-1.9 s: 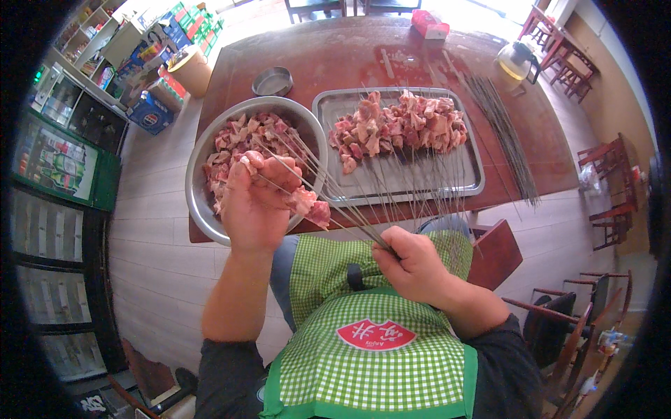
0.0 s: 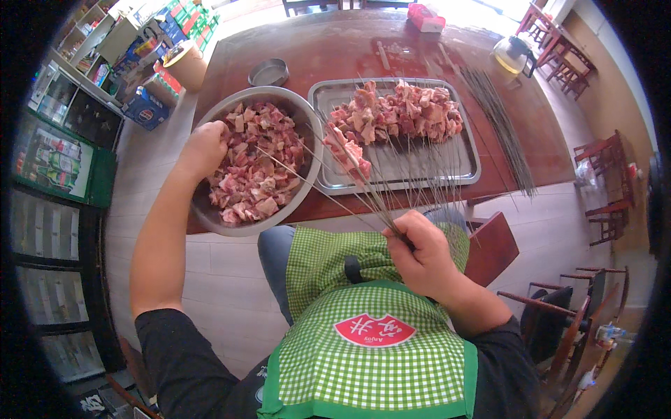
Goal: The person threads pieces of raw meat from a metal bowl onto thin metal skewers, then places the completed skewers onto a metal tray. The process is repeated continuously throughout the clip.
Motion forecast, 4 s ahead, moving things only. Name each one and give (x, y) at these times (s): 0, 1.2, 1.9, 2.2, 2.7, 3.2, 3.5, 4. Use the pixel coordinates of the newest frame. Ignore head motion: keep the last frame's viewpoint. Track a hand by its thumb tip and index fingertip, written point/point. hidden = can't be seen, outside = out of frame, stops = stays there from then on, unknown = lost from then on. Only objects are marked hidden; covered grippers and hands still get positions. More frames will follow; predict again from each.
bunch of thin metal skewers: (369, 193) (358, 197) (372, 192) (382, 189) (377, 195) (343, 209) (352, 205) (357, 205)
pale fatty meat piece: hidden (244, 156) (278, 164) (331, 183) (335, 193) (312, 210) (320, 208) (325, 209)
pink and white meat chunk: hidden hidden hidden hidden hidden (229, 165) (239, 164) (253, 170)
left hand: (223, 139)/(223, 128) (236, 157)/(247, 149) (266, 160)/(284, 166) (314, 187)/(324, 173) (230, 188)/(231, 178) (222, 165)/(226, 150) (231, 165)/(237, 152) (243, 173)/(254, 161)
right hand: (391, 241)/(391, 231) (382, 235)/(384, 232) (387, 232)/(390, 230) (390, 227)/(392, 226) (389, 235)/(392, 231) (376, 241)/(377, 238) (380, 240)/(380, 236) (382, 241)/(382, 236)

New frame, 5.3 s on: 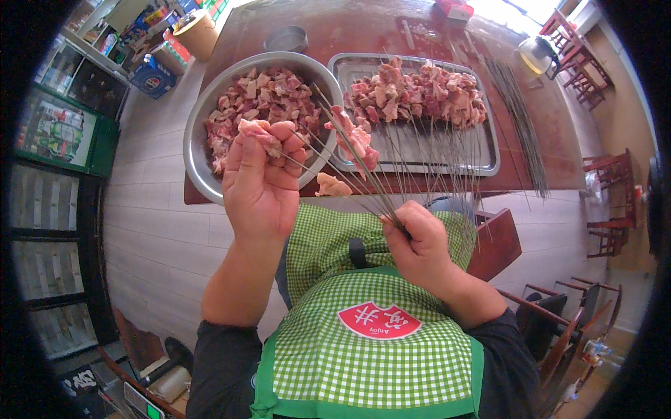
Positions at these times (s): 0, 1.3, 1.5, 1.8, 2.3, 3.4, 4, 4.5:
bunch of thin metal skewers: (374, 185) (379, 184) (381, 182) (377, 178) (419, 167) (389, 184) (365, 182) (373, 181)
pale fatty meat piece: (332, 185) (333, 184) (335, 183) (330, 179) (366, 159) (346, 180) (328, 184) (336, 184)
pink and white meat chunk: (260, 135) (254, 125) (261, 127) (295, 148) (344, 131) (318, 159) (303, 168) (310, 169)
grayish pink meat chunk: hidden hidden hidden hidden hidden (219, 120) (248, 131) (243, 127)
left hand: (238, 139)/(259, 127) (230, 131)/(250, 118) (239, 132)/(259, 121) (275, 151)/(297, 143) (291, 140)/(294, 111) (213, 118)/(217, 109) (229, 126)/(237, 118) (231, 134)/(230, 118)
right hand: (388, 226)/(390, 225) (388, 228)/(390, 226) (387, 227)/(390, 227) (381, 220)/(385, 223) (402, 210)/(404, 212) (398, 224)/(400, 222) (383, 222)/(387, 219) (389, 222)/(392, 219)

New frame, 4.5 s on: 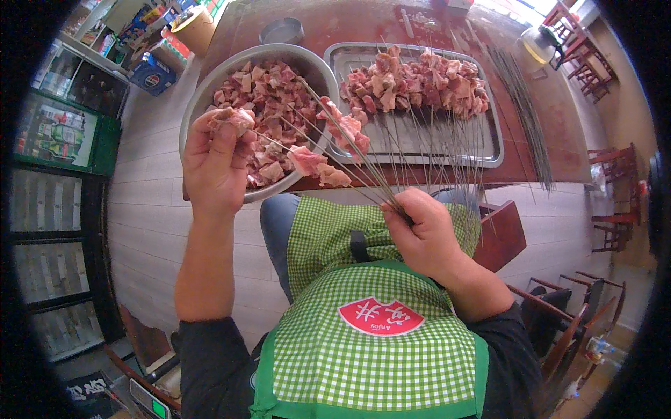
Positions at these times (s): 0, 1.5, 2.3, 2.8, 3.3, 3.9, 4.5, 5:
bunch of thin metal skewers: (372, 173) (379, 169) (375, 169) (369, 166) (370, 171) (367, 174) (375, 167) (434, 140)
pale fatty meat piece: (333, 176) (334, 172) (330, 169) (330, 167) (332, 171) (332, 176) (332, 164) (376, 128)
grayish pink meat chunk: (237, 120) (255, 116) (277, 127) (285, 131) (267, 117) (268, 115) (289, 123) hidden
left hand: (225, 128)/(224, 112) (223, 117)/(240, 105) (256, 133)/(260, 118) (260, 124)/(272, 103) (242, 112)/(242, 94) (246, 115)/(240, 108) (271, 122)/(263, 112) (270, 121)/(256, 93)
right hand: (389, 214)/(392, 211) (384, 208)/(391, 212) (380, 213)/(385, 213) (380, 208)/(375, 196) (383, 211)/(374, 201) (379, 221)/(375, 211) (382, 211)/(376, 201) (422, 188)/(415, 158)

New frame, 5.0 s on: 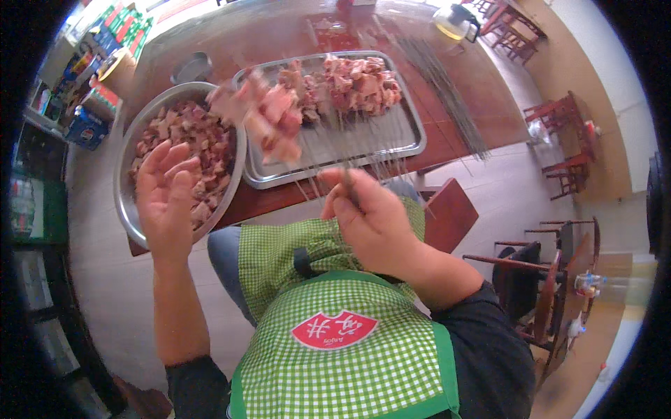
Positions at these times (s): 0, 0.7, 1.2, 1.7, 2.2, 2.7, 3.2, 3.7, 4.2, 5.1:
bunch of thin metal skewers: (342, 147) (449, 157) (434, 155) (324, 179) (275, 187) (292, 185) (290, 183) (289, 186) (288, 184) (289, 178)
long fatty meat strip: hidden hidden hidden (169, 163) (158, 165) (163, 164) (175, 164) (183, 170) (184, 172) (195, 164)
left hand: (183, 167)/(168, 140) (131, 158)/(133, 142) (199, 167)/(186, 161) (171, 162)/(175, 153) (147, 171)/(147, 150) (155, 170)/(148, 151) (167, 171)/(160, 148) (162, 173)/(164, 147) (161, 173)/(166, 152) (144, 166)/(154, 145)
right hand: (340, 196)/(326, 169) (449, 133)/(421, 116) (413, 190)/(385, 164) (349, 236)/(333, 223) (323, 233)/(317, 229) (330, 232)/(323, 226) (328, 232)/(319, 228) (325, 234)/(316, 227) (325, 228)/(315, 223) (319, 222)/(309, 216)

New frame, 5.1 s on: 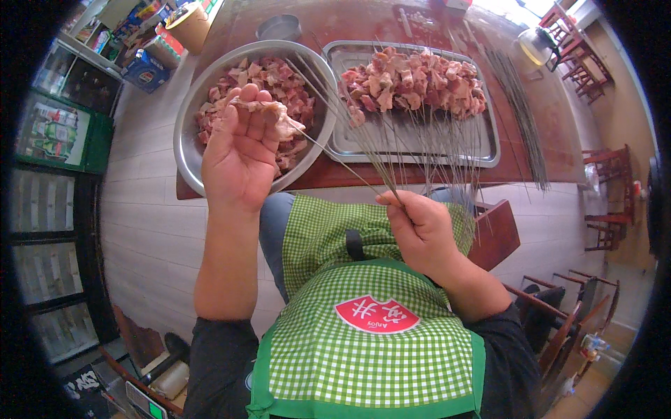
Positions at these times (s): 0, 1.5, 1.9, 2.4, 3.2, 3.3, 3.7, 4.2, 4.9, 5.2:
bunch of thin metal skewers: (372, 157) (370, 161) (364, 157) (368, 162) (368, 158) (367, 157) (366, 155) (359, 157) (404, 143) (398, 148)
long fatty meat strip: (279, 119) (281, 138) (285, 134) (287, 136) (286, 134) (289, 136) (283, 134) (295, 140) (339, 124) (337, 131)
left hand: (222, 109)/(238, 91) (238, 119)/(243, 100) (250, 124)/(260, 104) (232, 108)/(244, 94) (243, 113)/(254, 100) (249, 114)/(263, 101) (231, 109)/(258, 98) (254, 119)/(281, 110) (214, 125)/(217, 116) (211, 113)/(214, 110)
right hand: (392, 208)/(383, 200) (392, 212)/(384, 203) (388, 206)/(379, 197) (392, 209)/(382, 201) (392, 208)/(384, 200) (390, 208)/(382, 199) (388, 207)/(381, 199) (383, 205)/(373, 197) (404, 198)/(395, 189) (403, 204)/(394, 195)

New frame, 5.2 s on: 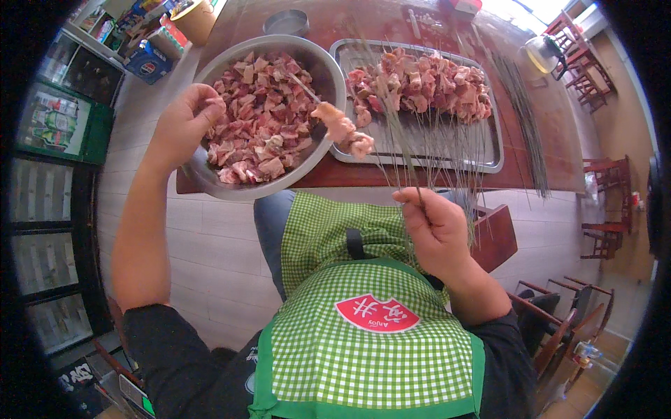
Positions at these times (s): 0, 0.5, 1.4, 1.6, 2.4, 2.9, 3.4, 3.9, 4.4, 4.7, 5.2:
bunch of thin metal skewers: (405, 150) (350, 160) (368, 159) (369, 158) (375, 163) (374, 160) (369, 152) (355, 156) (399, 157) (383, 165) (405, 156)
long fatty meat strip: (344, 130) (303, 157) (313, 157) (315, 156) (320, 160) (322, 157) (315, 147) (350, 121) (387, 105) (356, 128) (375, 114)
small dark red meat chunk: (213, 105) (220, 100) (250, 108) (241, 102) (246, 105) (257, 110) (285, 114) (327, 92) (380, 70) (343, 102) (364, 84)
left hand: (215, 106)/(218, 104) (215, 104)/(225, 84) (234, 112)/(249, 96) (228, 104)/(243, 91) (231, 104)/(246, 91) (244, 113)/(260, 101) (267, 120)/(290, 108) (343, 163)/(342, 148) (314, 138)/(315, 134) (333, 144)/(335, 135) (244, 67)/(245, 61)
right hand: (407, 206)/(399, 197) (382, 216)/(375, 207) (388, 208)/(380, 202) (391, 211)/(384, 203) (396, 214)/(387, 206) (395, 210)/(387, 202) (388, 205)/(379, 196) (384, 214)/(371, 188) (395, 211)/(384, 196) (389, 217)/(379, 205) (405, 213)/(397, 201)

